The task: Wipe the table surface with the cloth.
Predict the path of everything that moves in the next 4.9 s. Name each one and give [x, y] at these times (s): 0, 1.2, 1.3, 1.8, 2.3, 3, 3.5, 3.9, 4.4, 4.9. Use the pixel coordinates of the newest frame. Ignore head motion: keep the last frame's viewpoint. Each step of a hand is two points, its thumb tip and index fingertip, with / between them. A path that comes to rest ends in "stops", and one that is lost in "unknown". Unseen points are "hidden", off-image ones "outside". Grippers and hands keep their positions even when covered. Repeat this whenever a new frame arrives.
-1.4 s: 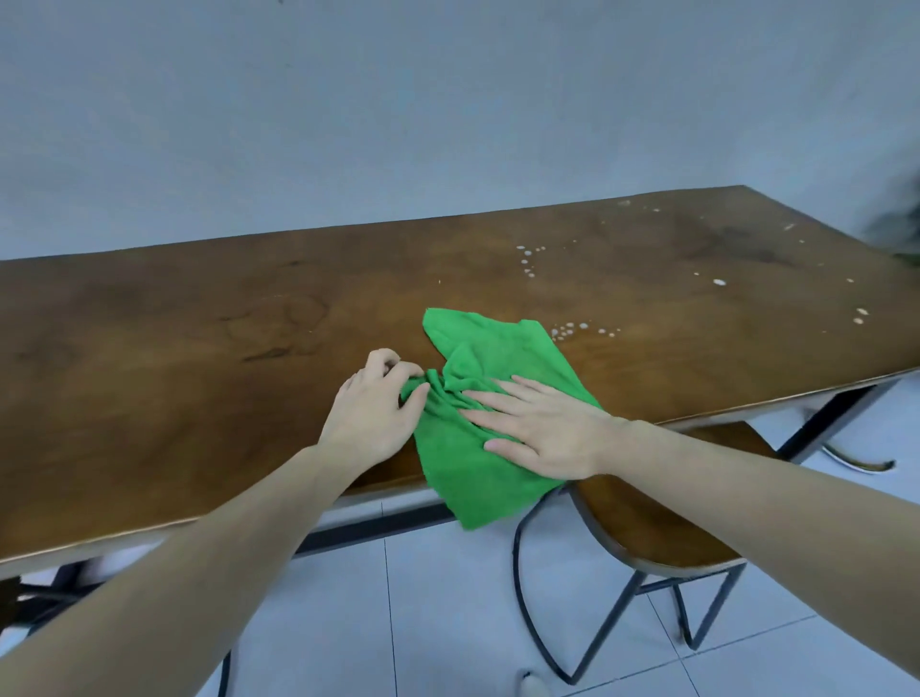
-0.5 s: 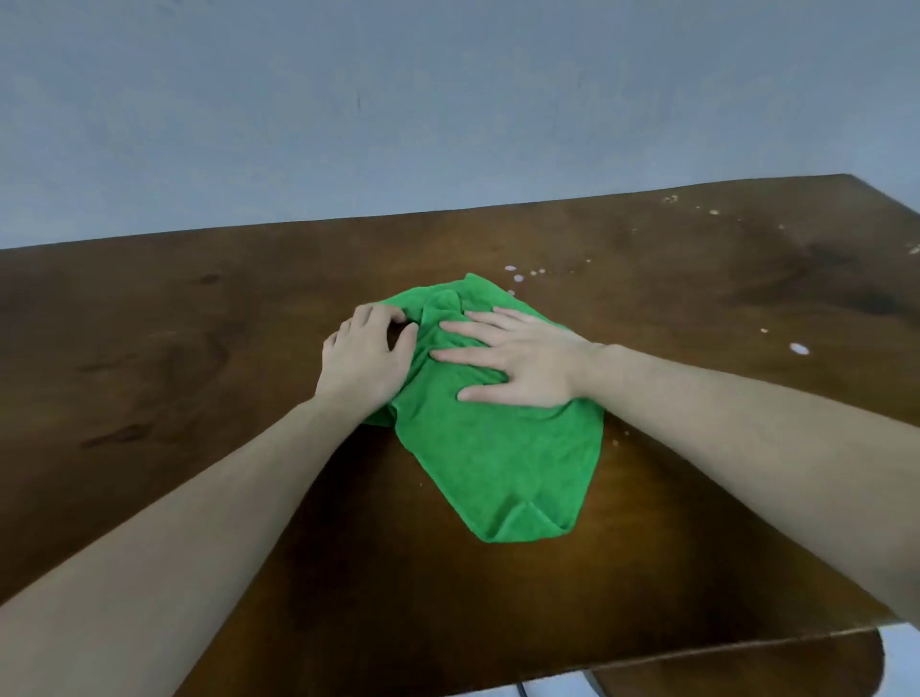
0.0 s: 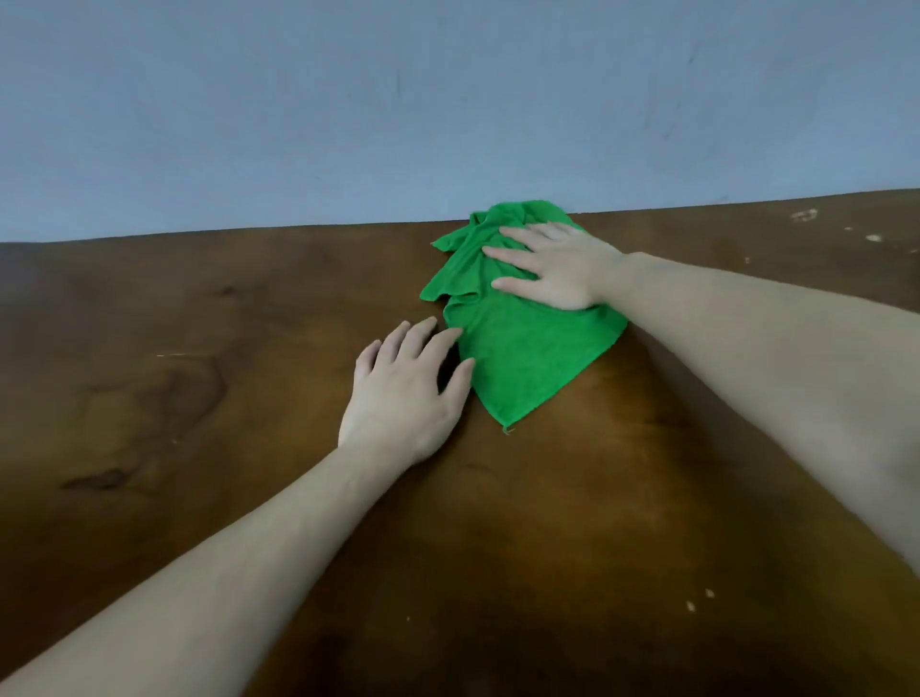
green cloth: [523, 309] [556, 469] [550, 544] outside outside [657, 346] [632, 268] [686, 272] [821, 540] outside
left hand: [467, 355]/[456, 322] [433, 505]/[436, 467] [415, 577]/[421, 527] outside outside/[513, 646] [603, 335]/[580, 310] [610, 334]/[582, 310] [613, 332]/[592, 319] [692, 539]/[658, 491] outside
right hand: [495, 283]/[486, 246] [507, 507]/[510, 419] [499, 589]/[501, 480] outside outside [650, 326]/[615, 288] [620, 258]/[598, 224] [673, 270]/[663, 230] [785, 595]/[733, 472] outside

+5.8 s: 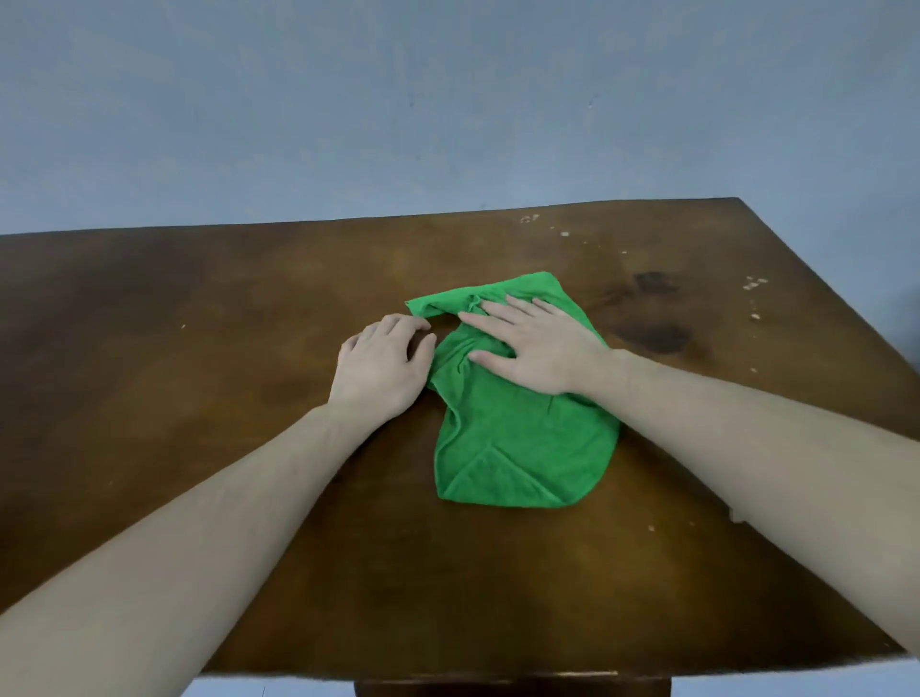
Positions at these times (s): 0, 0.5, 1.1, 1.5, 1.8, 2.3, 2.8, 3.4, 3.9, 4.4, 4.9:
green cloth: [517, 395] [506, 270] [539, 263] [546, 365] [569, 527] [673, 630] [672, 469] [584, 272] [607, 263] [662, 346] [826, 573]
left hand: [429, 333]/[428, 325] [465, 270]/[457, 258] [464, 271]/[461, 268] [468, 355]/[463, 342] [482, 482]/[473, 437] [532, 560]/[526, 515] [576, 392]/[566, 366] [595, 274]/[566, 260] [600, 278]/[571, 263] [613, 319]/[601, 312] [695, 491]/[664, 492]
right hand: [471, 352]/[461, 310] [478, 232]/[480, 211] [520, 248]/[519, 219] [519, 367]/[513, 319] [528, 538]/[514, 456] [665, 673]/[613, 565] [616, 410]/[587, 363] [569, 228]/[554, 211] [596, 226]/[583, 209] [633, 342]/[613, 305] [807, 603]/[729, 513]

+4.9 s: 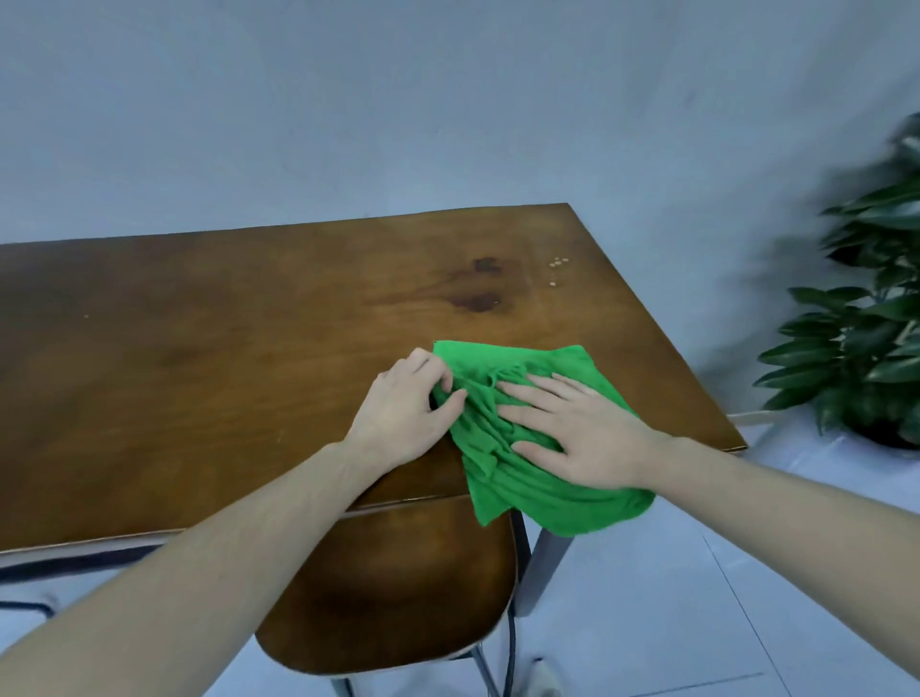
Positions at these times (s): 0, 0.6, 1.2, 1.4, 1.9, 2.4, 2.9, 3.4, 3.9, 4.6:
green cloth: [539, 431] [587, 381] [536, 258] [541, 257] [548, 256] [550, 250] [608, 313] [665, 435] [654, 432] [609, 429]
left hand: [463, 390]/[445, 395] [499, 304]/[491, 296] [525, 244]/[512, 235] [529, 244]/[517, 236] [548, 248]/[538, 239] [544, 256]/[541, 249] [595, 324]/[589, 320] [574, 450]/[578, 413] [545, 447]/[539, 413] [481, 429]/[479, 419]
right hand: [514, 444]/[494, 407] [541, 337]/[517, 310] [515, 222]/[506, 209] [531, 218]/[525, 206] [554, 228]/[558, 214] [562, 217]/[571, 202] [622, 294]/[632, 274] [724, 429]/[711, 392] [689, 456]/[651, 416] [595, 484]/[552, 439]

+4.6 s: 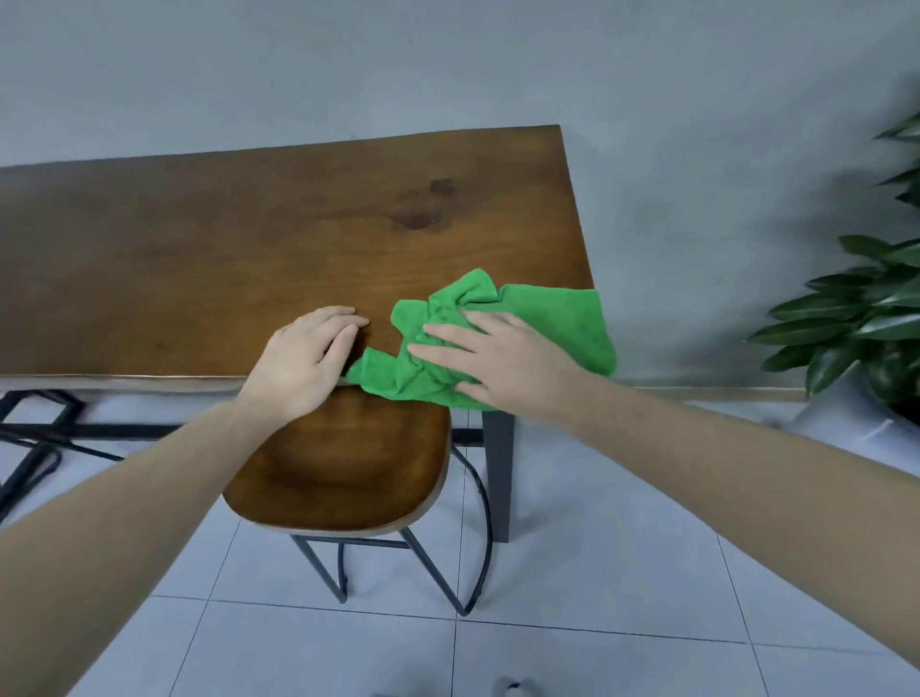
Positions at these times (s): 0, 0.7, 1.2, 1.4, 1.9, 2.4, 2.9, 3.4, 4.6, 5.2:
green cloth: [482, 342] [486, 375] [319, 370] [352, 376] [248, 365] [115, 369] [134, 372] [0, 367] outside outside
left hand: [349, 325]/[365, 321] [288, 339]/[319, 330] [178, 348]/[215, 333] [165, 345]/[200, 329] [75, 360]/[120, 337] outside/[44, 346] outside outside outside outside
right hand: [462, 392]/[418, 343] [458, 387]/[432, 313] [281, 390]/[266, 318] [331, 394]/[310, 313] [196, 396]/[182, 315] [85, 399]/[65, 315] [115, 400]/[106, 318] outside outside outside

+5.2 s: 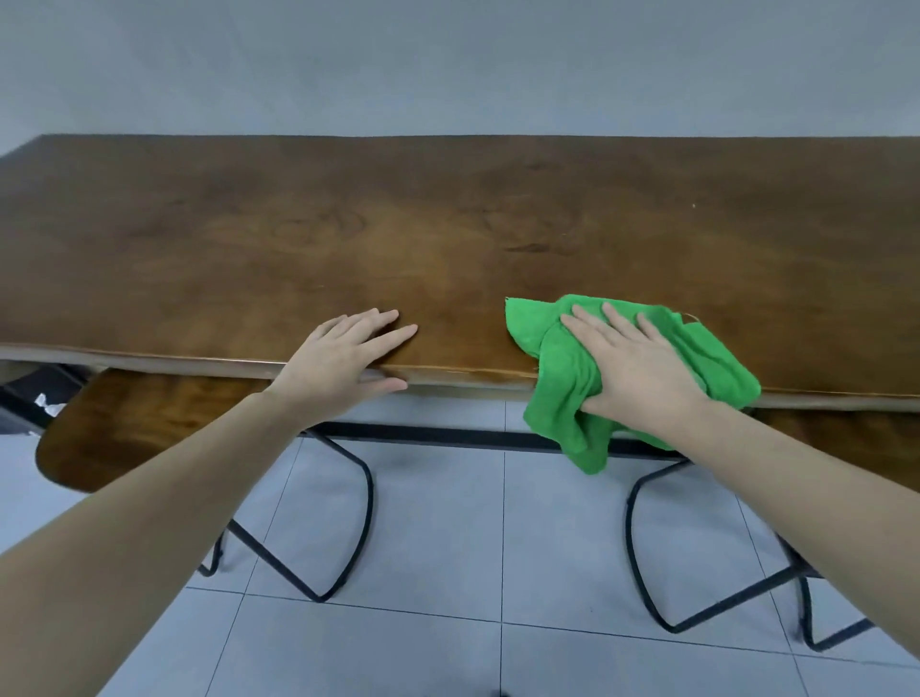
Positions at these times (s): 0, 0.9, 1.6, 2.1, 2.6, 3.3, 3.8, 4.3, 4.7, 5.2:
green cloth: [621, 374] [308, 359] [252, 348] [192, 348] [143, 342] outside outside outside outside outside
left hand: [403, 380]/[410, 324] [177, 372]/[196, 318] [84, 361]/[108, 308] [73, 359]/[97, 302] outside/[22, 299] outside outside outside outside outside
right hand: [579, 403]/[567, 310] [316, 377]/[247, 325] [203, 383]/[198, 291] [205, 376]/[125, 318] [88, 370]/[75, 284] [26, 363]/outside outside outside outside outside

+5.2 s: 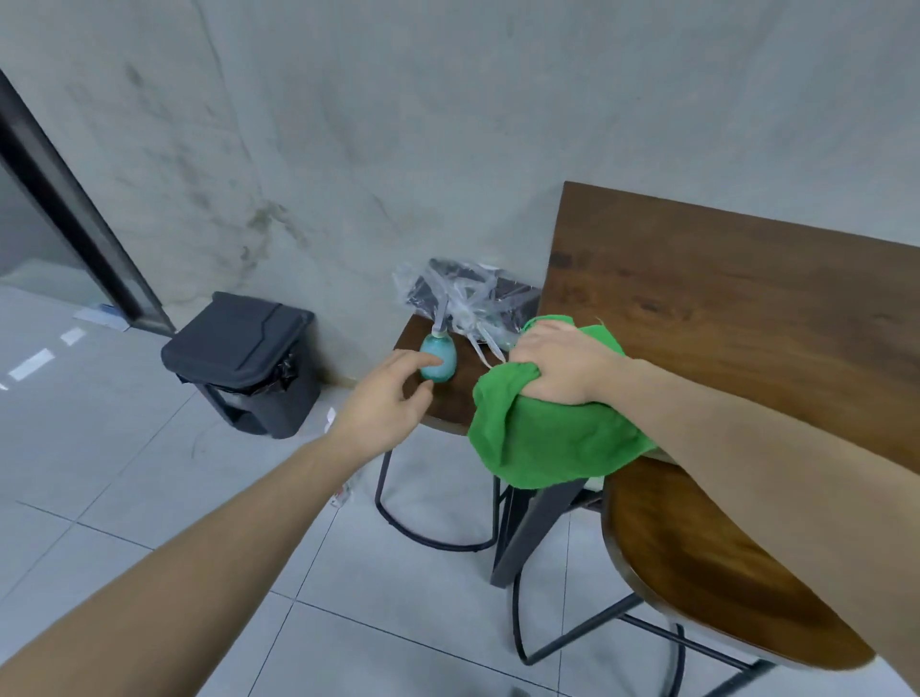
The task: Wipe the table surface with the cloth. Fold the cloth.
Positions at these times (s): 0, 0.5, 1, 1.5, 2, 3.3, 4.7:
green cloth: [553, 411] [573, 394] [578, 297] [582, 251] [575, 226] [631, 306] [647, 280]
left hand: [427, 385]/[439, 363] [480, 362]/[490, 347] [519, 275]/[523, 272] [571, 265]/[556, 249] [574, 251]/[555, 232] [582, 276]/[584, 262] [615, 169]/[601, 204]
right hand: [515, 386]/[527, 382] [541, 378]/[518, 364] [548, 259]/[550, 257] [576, 250]/[548, 241] [545, 210]/[546, 222] [646, 297]/[631, 269] [741, 194]/[756, 166]

